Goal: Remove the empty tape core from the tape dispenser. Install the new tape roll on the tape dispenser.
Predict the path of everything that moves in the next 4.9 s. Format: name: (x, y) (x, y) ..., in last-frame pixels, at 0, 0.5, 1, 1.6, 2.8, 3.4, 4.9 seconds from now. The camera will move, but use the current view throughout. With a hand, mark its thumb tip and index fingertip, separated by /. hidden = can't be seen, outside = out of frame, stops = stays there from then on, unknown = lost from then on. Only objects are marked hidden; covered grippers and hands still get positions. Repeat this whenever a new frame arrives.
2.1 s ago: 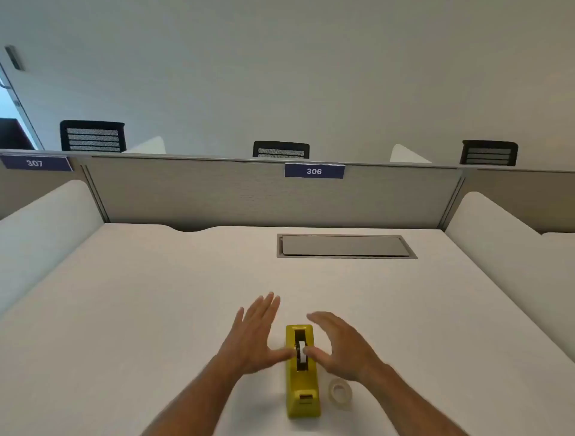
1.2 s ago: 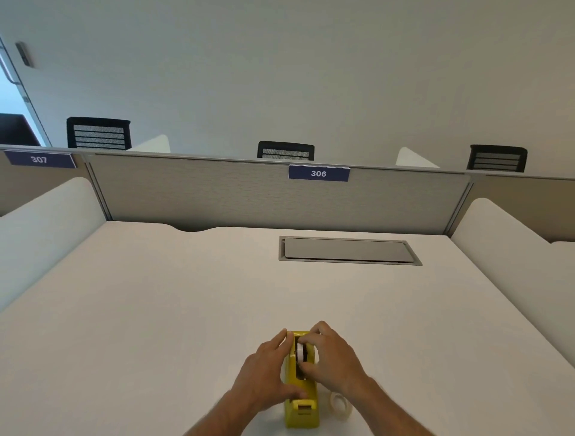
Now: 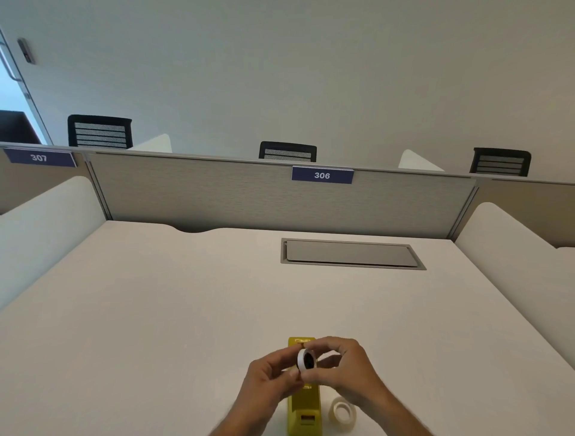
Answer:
empty white tape core: (305, 360) (303, 369) (300, 370) (304, 367) (340, 378) (338, 377) hidden
new tape roll: (342, 414) (342, 414) (342, 414) (342, 414) (342, 414) (340, 413) (314, 374)
black dispenser spindle: (309, 360) (306, 369) (302, 370) (294, 366) (296, 363) (297, 364) (307, 374)
left hand: (298, 371)/(306, 351) (308, 374)/(309, 359) (300, 377)/(307, 363) (292, 375)/(299, 361) (294, 373)/(293, 358) (294, 373)/(293, 359) (303, 378)/(306, 362)
right hand: (300, 381)/(302, 351) (306, 371)/(302, 358) (300, 370)/(297, 358) (302, 366)/(300, 355) (347, 375)/(342, 371) (323, 428)/(325, 387) (310, 380)/(308, 358)

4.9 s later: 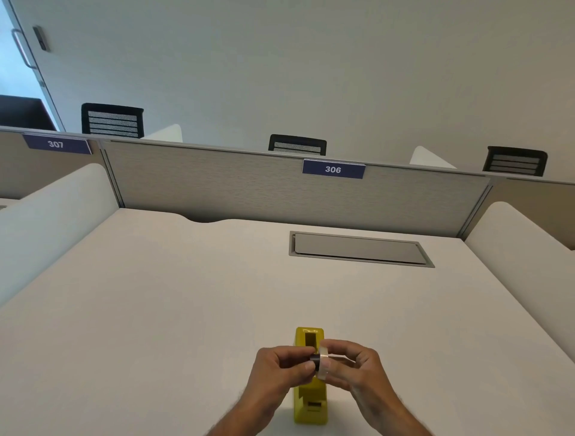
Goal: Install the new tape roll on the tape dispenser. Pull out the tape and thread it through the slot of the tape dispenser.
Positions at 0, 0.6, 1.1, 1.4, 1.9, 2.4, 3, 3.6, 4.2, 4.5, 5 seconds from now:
new tape roll: (323, 362) (315, 360) (315, 346) (314, 348) (312, 351) stops
black dispenser spindle: (315, 362) (313, 360) (310, 348) (309, 350) (308, 352) stops
left hand: (312, 366)/(314, 351) (308, 364)/(319, 348) (320, 383)/(301, 325) (319, 387)/(300, 323) (319, 388)/(299, 325) (315, 372)/(311, 333) (315, 367)/(312, 336) (318, 364)/(314, 340) (320, 369)/(314, 341) stops
right hand: (319, 368)/(316, 347) (308, 386)/(312, 350) (308, 367)/(309, 335) (306, 366)/(307, 331) (306, 366)/(305, 330) (306, 369)/(304, 336) (313, 363)/(309, 352) (313, 353)/(308, 351) stops

